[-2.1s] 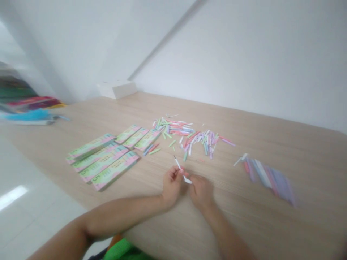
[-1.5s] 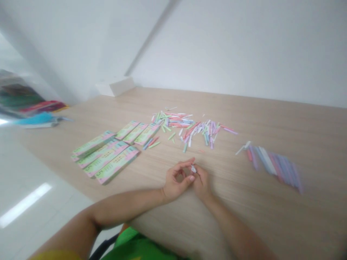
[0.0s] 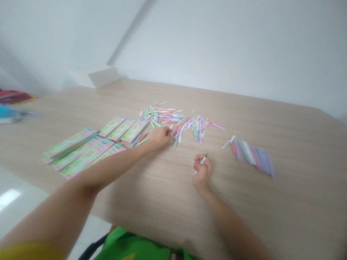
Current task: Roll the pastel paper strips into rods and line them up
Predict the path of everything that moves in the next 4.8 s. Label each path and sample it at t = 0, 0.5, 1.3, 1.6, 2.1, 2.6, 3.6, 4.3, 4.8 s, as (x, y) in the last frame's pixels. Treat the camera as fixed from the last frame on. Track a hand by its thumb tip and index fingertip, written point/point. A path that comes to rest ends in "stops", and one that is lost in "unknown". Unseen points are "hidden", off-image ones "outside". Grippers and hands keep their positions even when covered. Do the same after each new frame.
white pen body with refill: (202, 162) (207, 166) (206, 158) (202, 163) (197, 168) (191, 175) (191, 176) (188, 177) (193, 172)
tiny metal pen spring: hidden hidden hidden (183, 158) (182, 168) (180, 174) (180, 176) (178, 177) (179, 169)
left hand: (171, 133)/(171, 133) (171, 135)/(169, 137) (175, 139)/(177, 135) (181, 160)/(184, 160) (180, 167)/(181, 169) (180, 172)/(182, 174) (177, 177)/(180, 177) (175, 176)/(178, 178) (178, 170)/(179, 169)
right hand: (199, 164)/(196, 161) (212, 161)/(204, 171) (204, 155)/(204, 160) (196, 159)/(197, 162) (189, 166)/(191, 169) (187, 170)/(190, 174) (187, 172)/(190, 177) (186, 173)/(188, 179) (187, 169)/(189, 173)

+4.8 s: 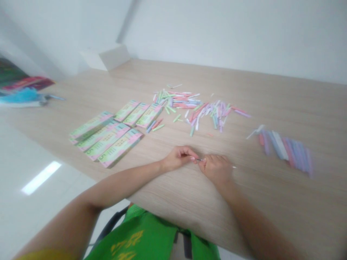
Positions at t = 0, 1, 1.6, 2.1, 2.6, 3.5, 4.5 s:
white pen body with refill: (211, 162) (272, 166) (253, 166) (253, 161) (236, 168) (224, 159) (222, 167)
short white pen grip section: hidden hidden hidden hidden hidden (200, 149) (202, 158)
right hand: (205, 159)/(207, 163) (301, 159)/(255, 148) (250, 166)/(260, 162) (246, 162)/(254, 159) (231, 168)/(233, 163) (223, 156)/(219, 159) (218, 163)/(216, 166)

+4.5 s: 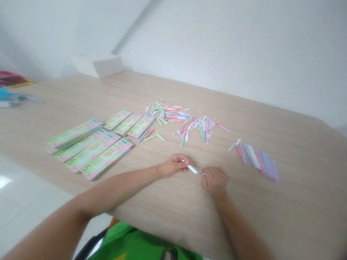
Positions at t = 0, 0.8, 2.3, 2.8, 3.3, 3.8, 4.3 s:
white pen body with refill: (208, 176) (202, 183) (199, 183) (193, 185) (189, 184) (195, 180) (199, 173)
short white pen grip section: (191, 168) (188, 174) hidden hidden hidden (175, 184) (181, 179)
left hand: (191, 163)/(189, 166) (191, 176)/(190, 173) (193, 179)/(201, 172) (191, 183)/(189, 176) (185, 181)/(184, 183) (181, 181)/(183, 191) (179, 179)/(184, 187)
right hand: (205, 172)/(204, 175) (193, 181)/(196, 169) (197, 172)/(190, 172) unknown

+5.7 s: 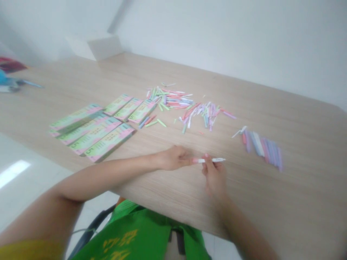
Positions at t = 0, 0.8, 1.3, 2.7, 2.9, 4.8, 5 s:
short white pen grip section: (198, 161) (197, 164) (192, 166) (186, 171) (194, 165) hidden hidden
left hand: (200, 165)/(185, 167) (193, 173)/(187, 158) unknown
right hand: (205, 155)/(205, 164) (206, 159)/(204, 167) (200, 162)/(198, 165) (200, 166)/(198, 169) (208, 160)/(204, 165) unknown

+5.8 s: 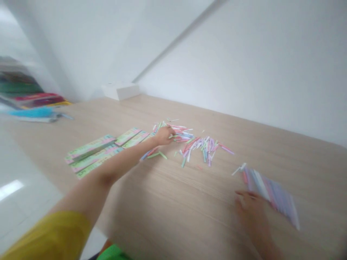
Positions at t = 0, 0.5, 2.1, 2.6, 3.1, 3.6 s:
pastel green pen barrel: hidden (191, 169) (202, 194) (204, 194) (208, 194) (204, 198)
left hand: (174, 139)/(174, 137) (190, 160)/(190, 161) (175, 139)/(176, 139) (176, 149)/(174, 150) (178, 148)/(174, 151) (172, 155)/(172, 156)

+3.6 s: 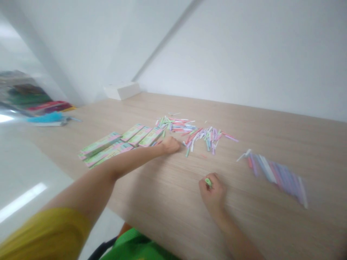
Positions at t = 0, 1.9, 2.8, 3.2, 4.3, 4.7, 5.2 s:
pastel green pen barrel: (208, 182) (200, 189) (194, 186) (193, 187) (200, 187) (194, 202) (202, 199)
small white pen plunger: hidden (189, 181) (183, 187) (181, 195) (185, 186) (183, 186) hidden
right hand: (206, 179)/(206, 187) (192, 185)/(190, 182) (186, 187)/(188, 192) (185, 189)/(186, 194) (189, 183)/(190, 185) (187, 190)/(183, 191) (185, 191)/(184, 189)

